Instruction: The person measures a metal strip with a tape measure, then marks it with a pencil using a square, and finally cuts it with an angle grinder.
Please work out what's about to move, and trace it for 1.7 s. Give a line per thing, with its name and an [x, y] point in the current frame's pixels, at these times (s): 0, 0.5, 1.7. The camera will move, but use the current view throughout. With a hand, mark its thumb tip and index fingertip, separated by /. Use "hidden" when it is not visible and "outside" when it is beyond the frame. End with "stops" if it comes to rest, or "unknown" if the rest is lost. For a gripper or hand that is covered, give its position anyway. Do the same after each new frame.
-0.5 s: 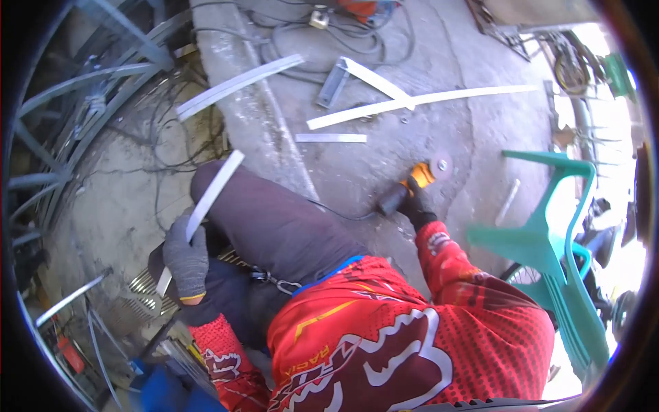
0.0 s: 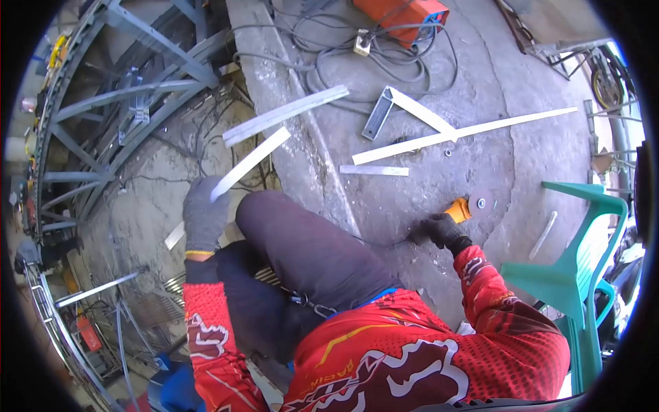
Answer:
narrow silver metal strip: [226, 183] [277, 105] [263, 103]
left hand: [223, 192]/[220, 181] [276, 118]/[278, 106] [216, 219]/[215, 218]
right hand: [424, 223]/[424, 229] [424, 219]/[424, 226] [318, 205]/[320, 190]

